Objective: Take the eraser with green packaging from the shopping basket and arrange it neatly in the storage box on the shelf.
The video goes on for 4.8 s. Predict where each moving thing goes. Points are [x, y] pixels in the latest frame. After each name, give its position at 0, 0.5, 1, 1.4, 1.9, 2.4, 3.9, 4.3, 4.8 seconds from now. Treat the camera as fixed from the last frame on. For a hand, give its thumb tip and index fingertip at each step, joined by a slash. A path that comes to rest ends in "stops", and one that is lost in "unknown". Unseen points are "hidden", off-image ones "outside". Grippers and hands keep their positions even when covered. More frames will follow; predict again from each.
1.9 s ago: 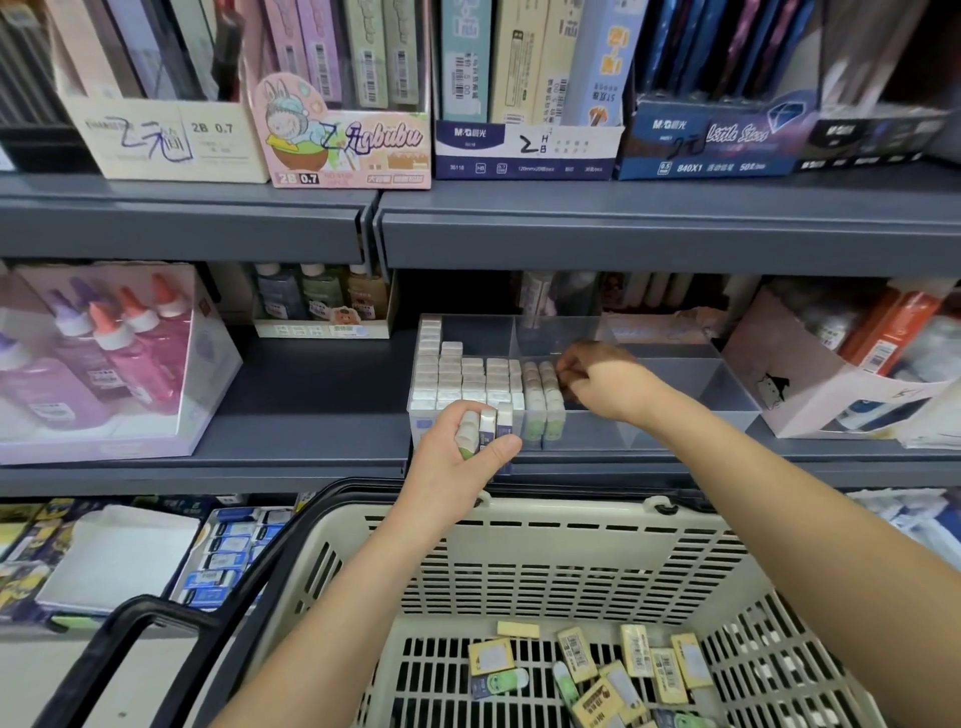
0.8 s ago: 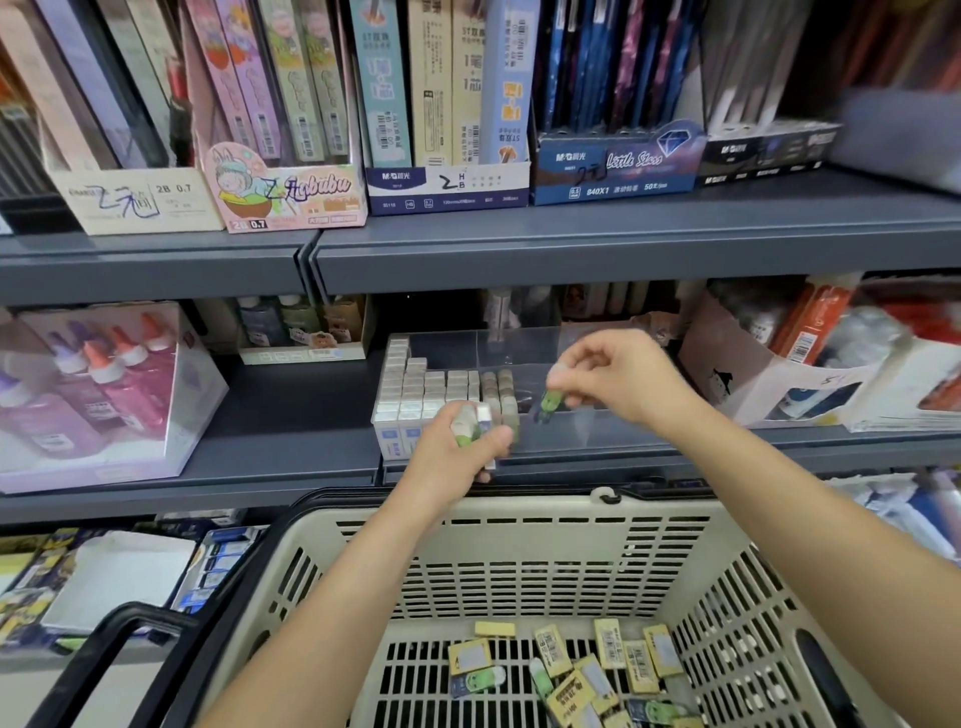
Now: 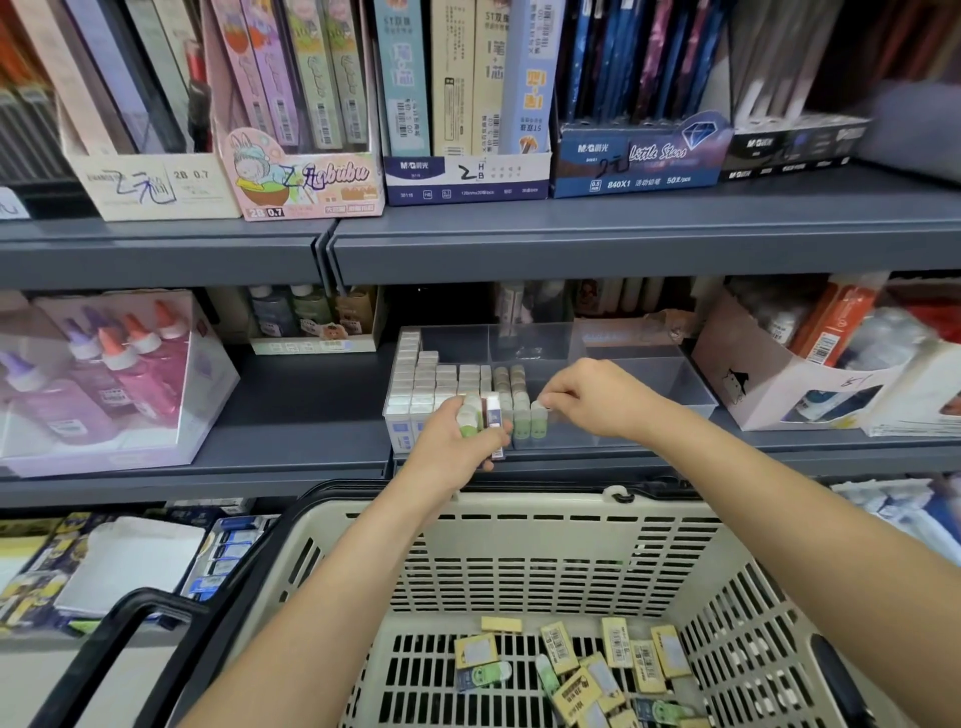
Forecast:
bunch of green erasers: [479, 419] [478, 408] [457, 414] [472, 413] [497, 420] hidden hidden hidden hidden
green eraser: hidden hidden hidden hidden [518, 414] [553, 356] hidden hidden hidden
left hand: [505, 429]/[494, 407] [508, 413]/[513, 404] [481, 422]/[485, 414] [495, 416]/[502, 409] [528, 424]/[531, 423] [484, 420]/[481, 422] [443, 408]/[446, 392] [458, 430]/[464, 419] [479, 523]/[490, 516]
right hand: [547, 394]/[536, 405] [542, 377]/[538, 377] [537, 385]/[535, 389] [546, 383]/[534, 389] [524, 411]/[511, 402] [558, 348]/[551, 347] [541, 353]/[534, 353] [544, 368]/[533, 377] [548, 429]/[536, 421]

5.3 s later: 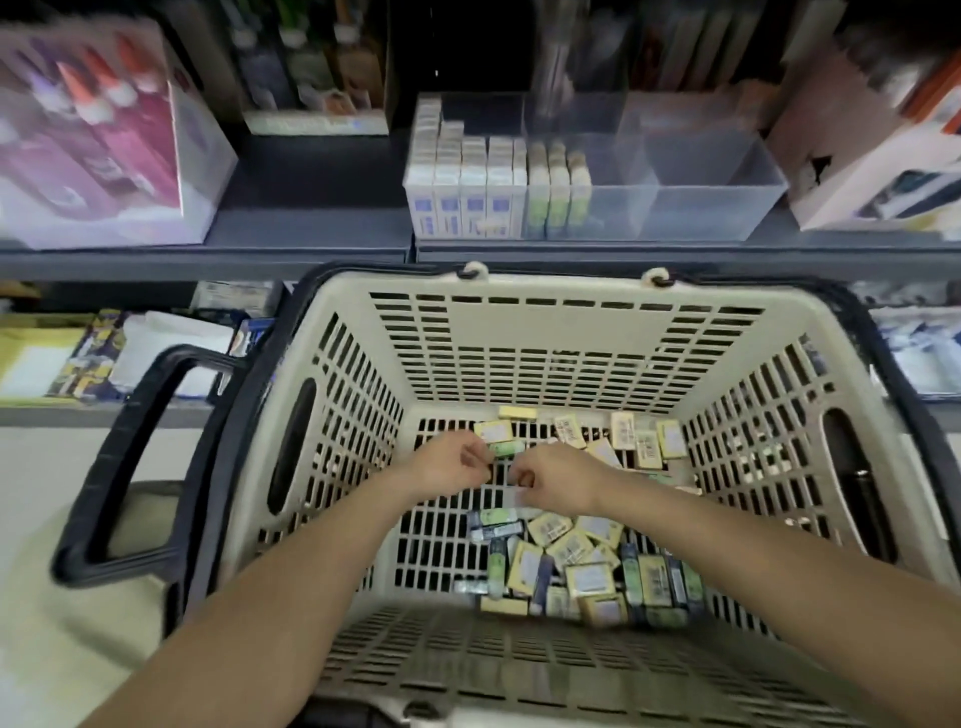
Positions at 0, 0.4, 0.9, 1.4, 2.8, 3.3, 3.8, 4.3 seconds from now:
bunch of green and navy erasers: hidden hidden [470, 482] [454, 427] [477, 439] [479, 446] [470, 444] [460, 440]
green eraser: [497, 567] [497, 567] [497, 567] [497, 567] [497, 567] [502, 575] [469, 566] [476, 523]
left hand: [490, 472]/[490, 461] [495, 529]/[495, 509] [488, 487]/[490, 476] [476, 435]/[469, 421] [509, 435]/[499, 425] [505, 446]/[493, 431] [498, 446]/[484, 431] [486, 436]/[472, 423]
right hand: [513, 497]/[510, 482] [508, 542]/[506, 512] [510, 480]/[512, 474] [518, 454]/[518, 435] [497, 449]/[495, 452] [503, 590]/[484, 560] [477, 579]/[502, 561] [476, 527]/[498, 521]

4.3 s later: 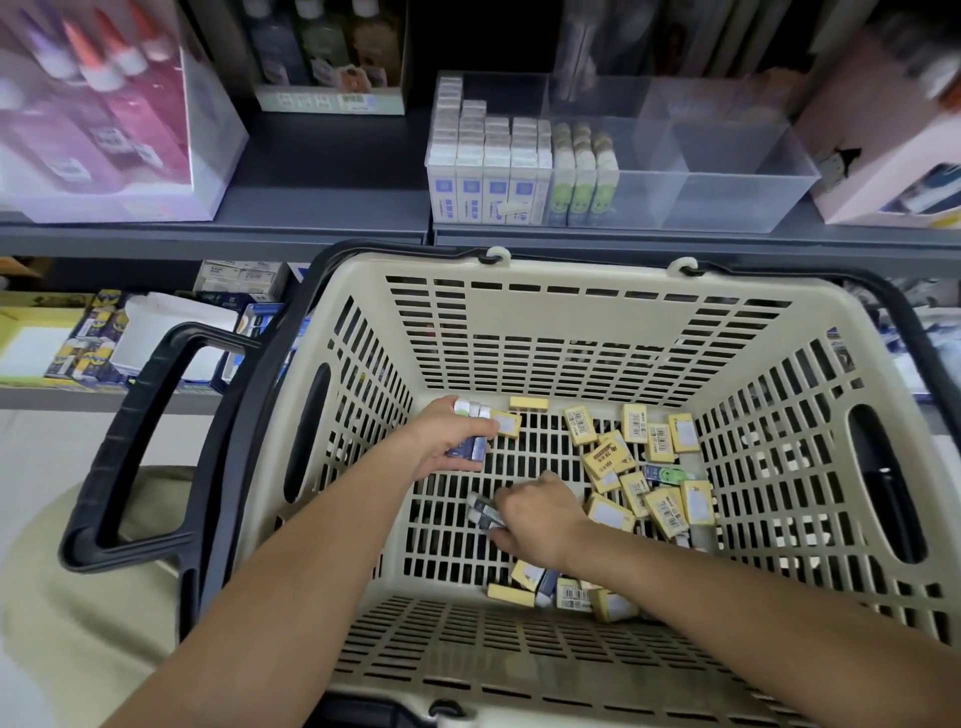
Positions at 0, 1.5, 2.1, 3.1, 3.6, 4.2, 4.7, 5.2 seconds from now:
bunch of green and navy erasers: [471, 431] [535, 174] [529, 185] [570, 174] [543, 178] [546, 179] [552, 175] [581, 171]
green eraser: [486, 515] [663, 139] [601, 136] hidden hidden hidden hidden hidden
green eraser: hidden hidden hidden [615, 161] [665, 133] [624, 186] [625, 185] [616, 184]
left hand: [498, 427]/[483, 414] [580, 182]/[552, 137] [564, 188]/[537, 149] [607, 192]/[589, 155] [581, 178]/[550, 158] [582, 180]/[546, 159] [585, 179]/[562, 153] [609, 182]/[611, 162]
right hand: [486, 519]/[509, 513] [669, 128]/[675, 120] [605, 125]/[601, 121] [606, 169]/[605, 147] [651, 124]/[673, 123] [636, 153]/[617, 169] [637, 163]/[622, 169] [635, 147]/[634, 143]

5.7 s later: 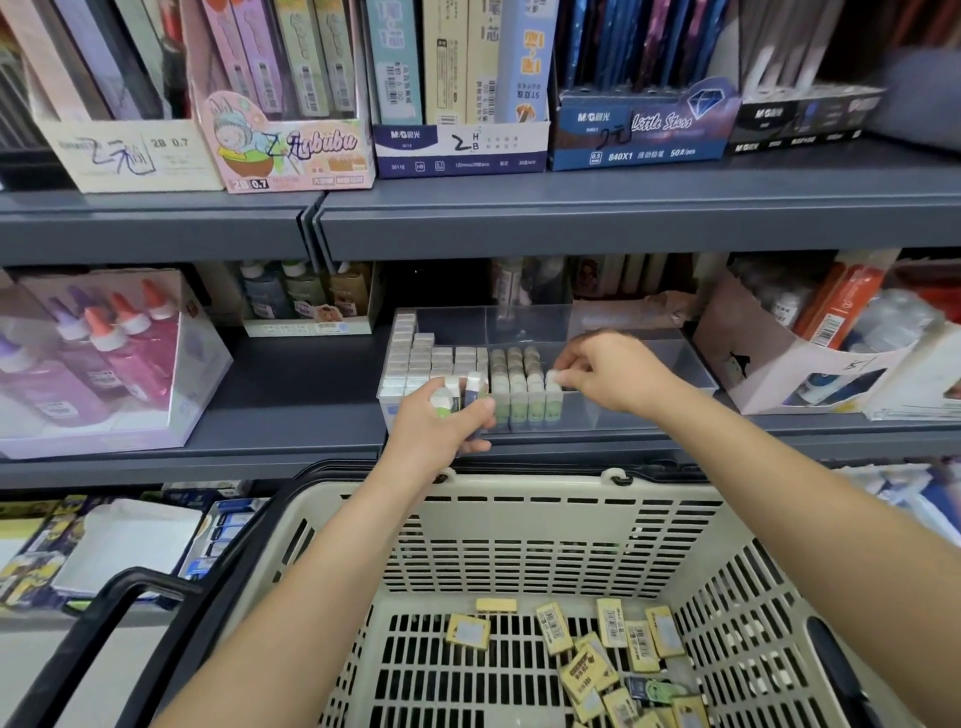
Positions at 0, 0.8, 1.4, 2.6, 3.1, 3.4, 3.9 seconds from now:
bunch of green and navy erasers: [458, 396] [491, 390] [458, 391] hidden hidden hidden hidden
green eraser: hidden [528, 385] [556, 363] hidden hidden hidden hidden
green eraser: hidden hidden hidden [496, 385] [476, 391] [481, 382] [505, 377]
left hand: [490, 400]/[459, 387] [533, 394]/[533, 386] [487, 389]/[472, 380] [544, 378]/[539, 363] [485, 398]/[486, 390] [489, 391]/[489, 370] [511, 388]/[510, 368]
right hand: [549, 372]/[552, 372] [532, 374]/[526, 376] [565, 349]/[554, 353] [558, 352]/[562, 349] [556, 343]/[557, 344] [559, 348]/[548, 359] [539, 352]/[539, 355]

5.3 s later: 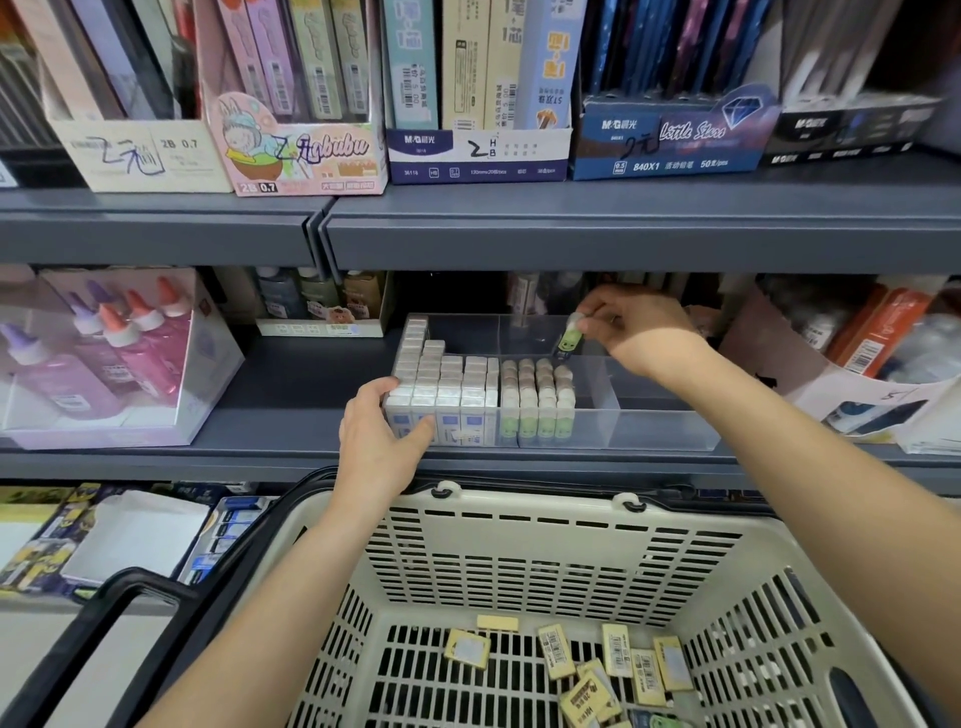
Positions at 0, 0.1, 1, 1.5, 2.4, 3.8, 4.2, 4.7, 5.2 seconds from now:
green eraser: [569, 339] [568, 340] [560, 365] [561, 366] [561, 366] hidden hidden hidden hidden
handful of green erasers: hidden hidden hidden hidden hidden hidden hidden outside [496, 703]
left hand: [429, 416]/[395, 378] [430, 417]/[395, 378] [429, 415]/[395, 378] [428, 416]/[396, 378] [427, 417]/[396, 378] outside/[556, 677] outside outside [491, 716]/[495, 686]
right hand: [577, 316]/[575, 315] [575, 318]/[574, 317] [566, 356]/[561, 353] [575, 379]/[564, 366] [557, 359]/[543, 366] outside/[620, 718] outside outside outside

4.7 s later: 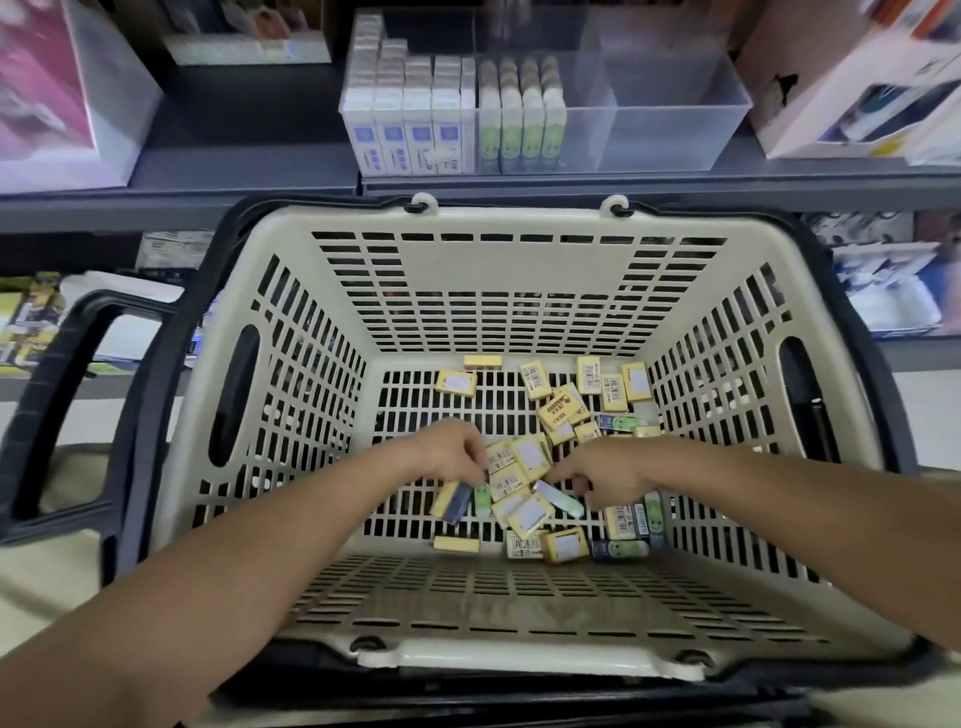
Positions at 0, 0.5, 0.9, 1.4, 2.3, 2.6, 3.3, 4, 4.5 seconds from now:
handful of green erasers: [482, 500] [485, 413] [468, 359] [434, 420] [464, 416] [476, 403] [469, 398] [493, 409] [493, 412]
green eraser: [559, 498] [534, 473] [505, 389] [452, 404] hidden hidden hidden hidden hidden
green eraser: [617, 423] [617, 423] [617, 423] [617, 423] hidden hidden [579, 430] [507, 421] [500, 428]
left hand: [481, 481]/[486, 467] [480, 420]/[483, 402] [494, 360]/[497, 365] [468, 380]/[465, 397] [498, 391]/[499, 401] [514, 404]/[507, 396] [507, 396]/[500, 388] [527, 410]/[522, 394] [525, 416]/[520, 399]
right hand: [589, 498]/[548, 476] [528, 478]/[528, 467] [491, 377]/[499, 379] [443, 411]/[459, 386] [480, 394]/[480, 385] [576, 424]/[597, 378] [583, 438]/[585, 409] [564, 410]/[557, 401] [657, 474]/[631, 468]

